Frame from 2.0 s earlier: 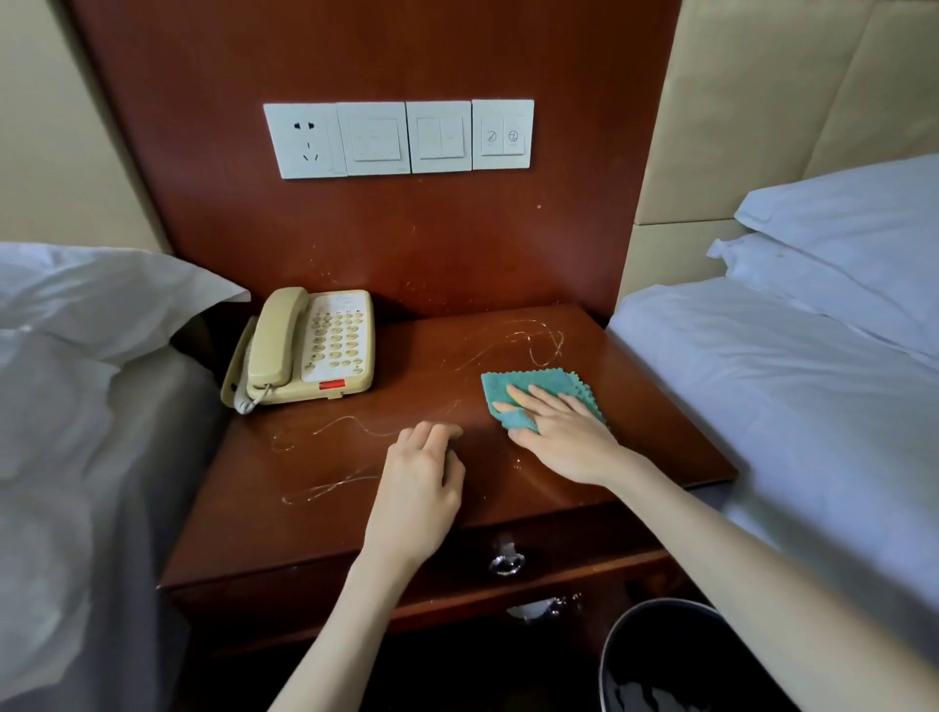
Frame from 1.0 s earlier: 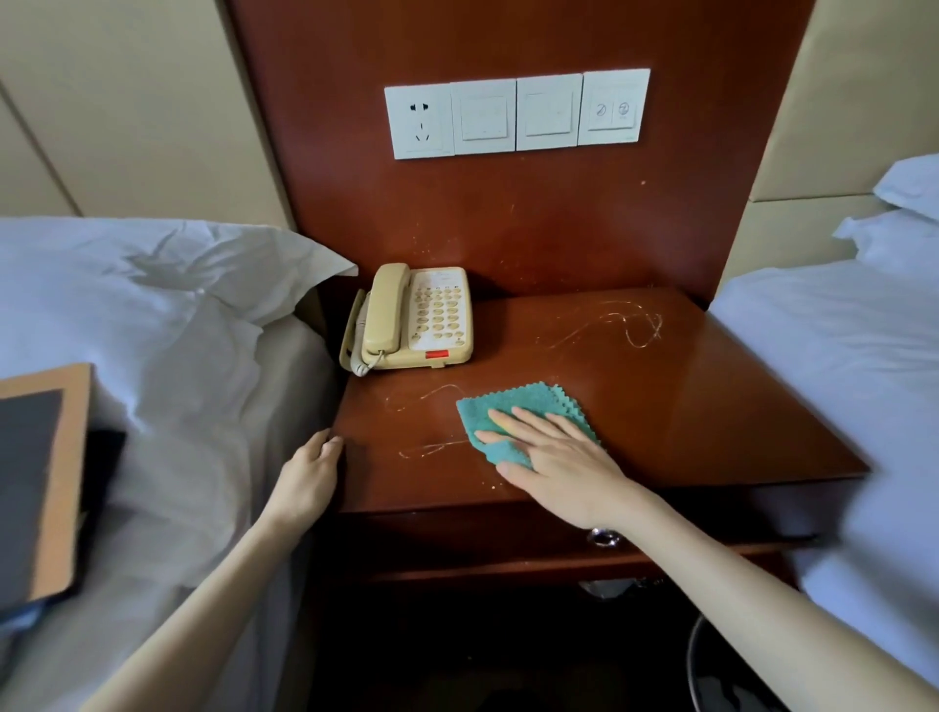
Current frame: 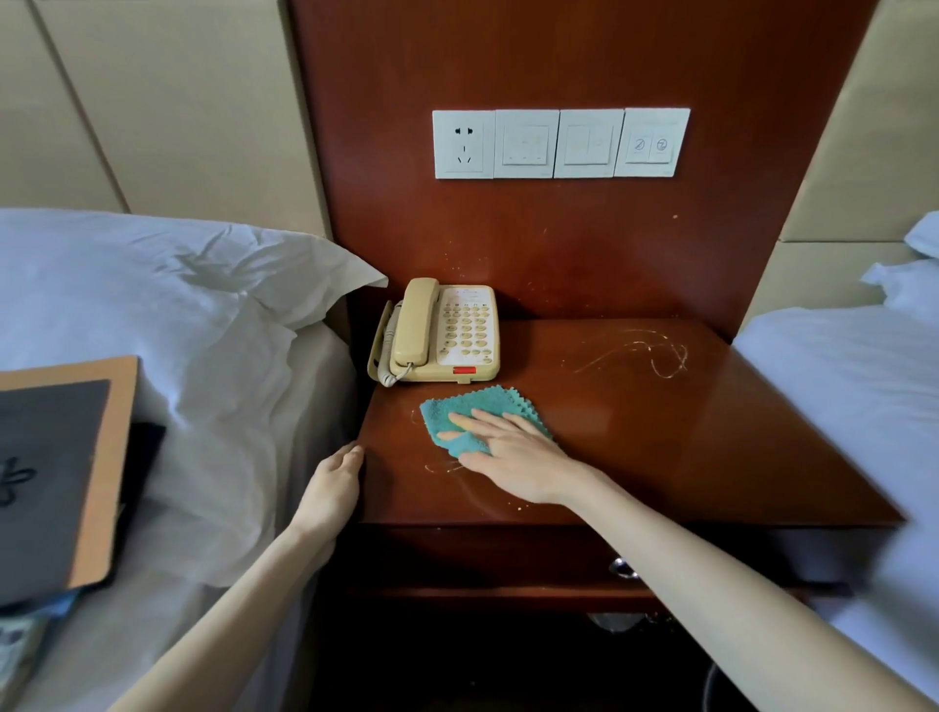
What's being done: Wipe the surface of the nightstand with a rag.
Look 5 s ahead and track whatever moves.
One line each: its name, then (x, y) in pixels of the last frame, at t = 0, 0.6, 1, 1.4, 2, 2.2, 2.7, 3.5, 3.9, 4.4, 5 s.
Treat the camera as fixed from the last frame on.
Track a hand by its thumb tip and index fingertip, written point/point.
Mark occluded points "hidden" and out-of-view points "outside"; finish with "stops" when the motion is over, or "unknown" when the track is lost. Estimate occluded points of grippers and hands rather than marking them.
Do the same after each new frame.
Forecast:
teal cleaning rag: (483, 420) (515, 489) (448, 464) (520, 411) (458, 417) (418, 412) (540, 410) (518, 438) (569, 438) (444, 435) (511, 432)
right hand: (460, 452)/(445, 428) (502, 545)/(459, 504) (428, 506)/(395, 468) (497, 435)/(474, 411) (431, 449)/(410, 421) (391, 443)/(369, 418) (529, 439)/(496, 417) (508, 471)/(477, 435) (554, 473)/(525, 441) (427, 475)/(391, 452) (506, 468)/(466, 445)

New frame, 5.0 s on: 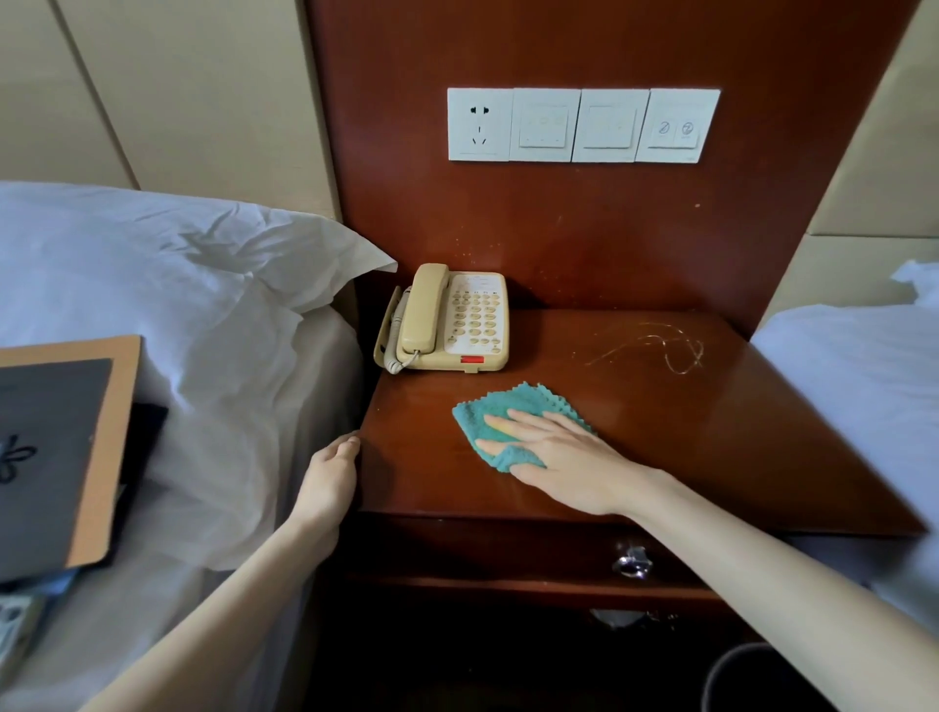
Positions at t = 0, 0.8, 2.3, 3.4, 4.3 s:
teal cleaning rag: (518, 424) (437, 401) (611, 480) (769, 399) (749, 422)
left hand: (352, 439)/(373, 429) (355, 443)/(378, 436) (459, 450)/(460, 417) (672, 457)/(652, 411) (673, 453)/(649, 413)
right hand: (511, 461)/(471, 436) (409, 428)/(386, 407) (602, 538)/(562, 480) (744, 414)/(726, 380) (716, 447)/(693, 407)

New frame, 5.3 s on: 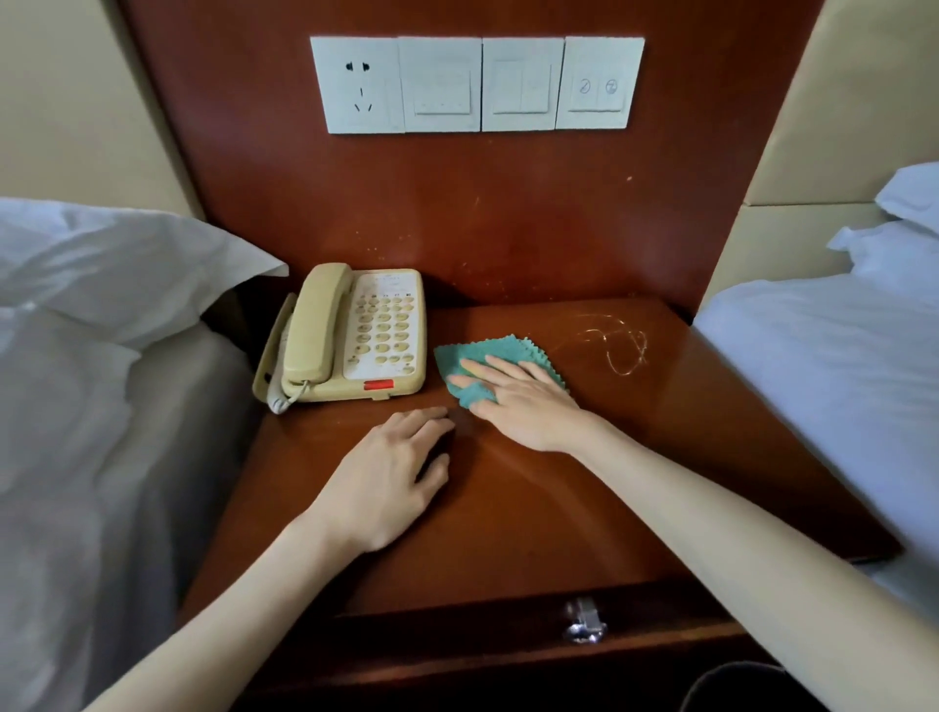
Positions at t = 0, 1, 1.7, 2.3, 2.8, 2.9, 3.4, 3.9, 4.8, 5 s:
teal cleaning rag: (496, 368) (487, 330) (555, 412) (563, 382) (542, 316) (544, 308) (607, 304) (630, 345) (640, 314) (637, 303)
left hand: (448, 453)/(460, 415) (442, 450)/(459, 418) (445, 455)/(459, 413) (487, 441)/(478, 427) (492, 438)/(492, 403) (492, 435)/(492, 400) (490, 435)/(496, 403) stops
right hand: (472, 398)/(448, 371) (461, 350)/(452, 329) (526, 444)/(498, 406) (537, 404)/(513, 374) (515, 329)/(507, 310) (516, 317)/(511, 299) (583, 309)/(585, 291) (608, 364)/(586, 340) (617, 321)/(608, 305) (612, 307)/(615, 291)

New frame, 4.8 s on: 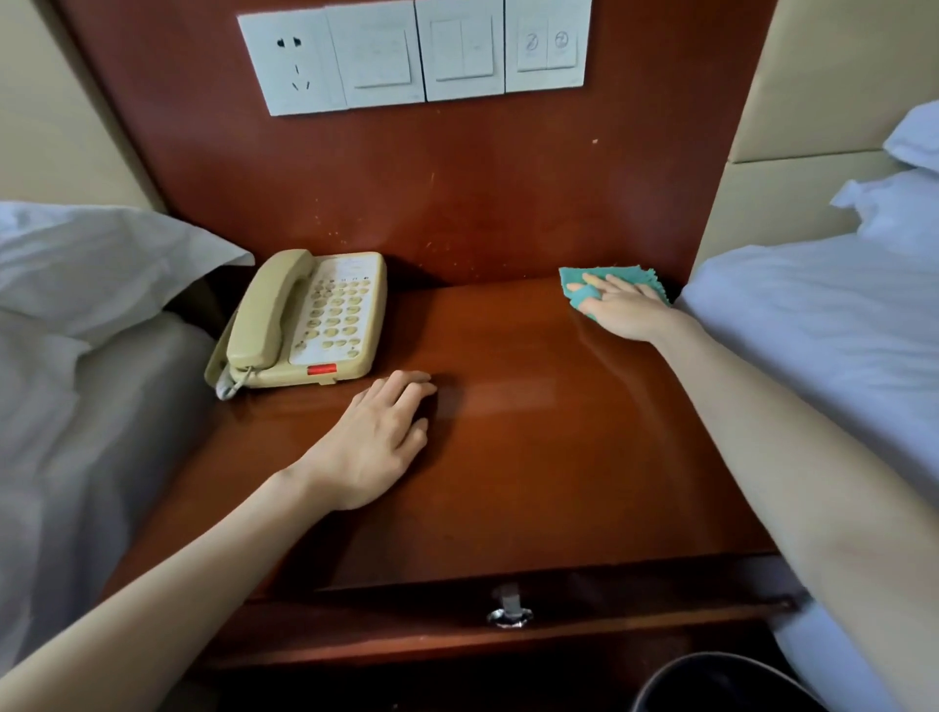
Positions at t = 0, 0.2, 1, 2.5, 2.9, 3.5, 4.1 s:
teal cleaning rag: (612, 288) (611, 277) (645, 299) (751, 650) outside (639, 693) outside
right hand: (584, 297)/(581, 280) (582, 282)/(590, 265) (639, 312)/(659, 289) (745, 649)/(710, 593) outside outside/(610, 693) outside/(631, 683)

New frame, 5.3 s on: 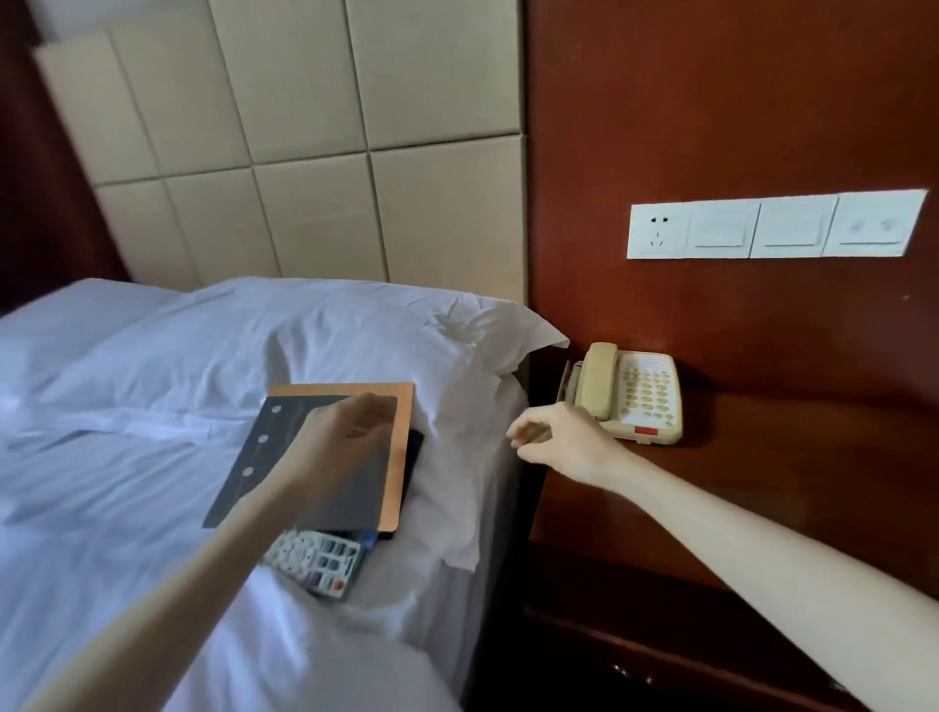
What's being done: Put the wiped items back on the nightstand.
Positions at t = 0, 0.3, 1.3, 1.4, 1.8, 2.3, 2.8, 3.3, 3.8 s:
gray and orange booklet: (326, 458) (320, 459) (388, 387) (414, 377) (579, 344) (722, 348) (839, 403) (918, 459) (905, 456)
left hand: (386, 426)/(403, 418) (349, 455)/(354, 426) (349, 401)/(347, 393) (370, 389)/(364, 390) (544, 345)/(533, 368) (678, 343)/(678, 335) (803, 410)/(788, 400) (861, 454)/(845, 432) (935, 506)/(866, 424)
right hand: (521, 453)/(511, 444) (444, 470)/(409, 430) (445, 328)/(426, 320) (469, 312)/(455, 305) (648, 315)/(677, 277) (765, 403)/(755, 374) (918, 438)/(915, 413) outside outside

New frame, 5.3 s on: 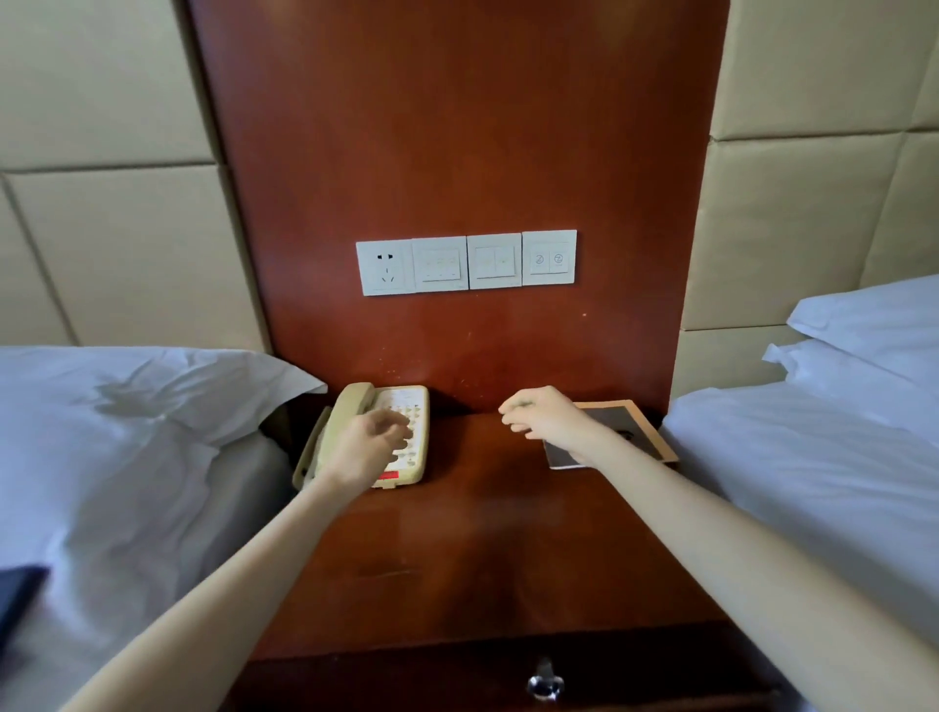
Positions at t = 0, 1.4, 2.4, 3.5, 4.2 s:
blue acrylic sign stand: hidden outside (41, 536) (483, 445) (507, 396)
left hand: (396, 427)/(408, 426) outside outside (466, 488)/(456, 492) (475, 433)/(477, 434)
right hand: (508, 413)/(497, 413) outside (192, 448)/(189, 455) (462, 405)/(449, 374) (528, 432)/(549, 428)

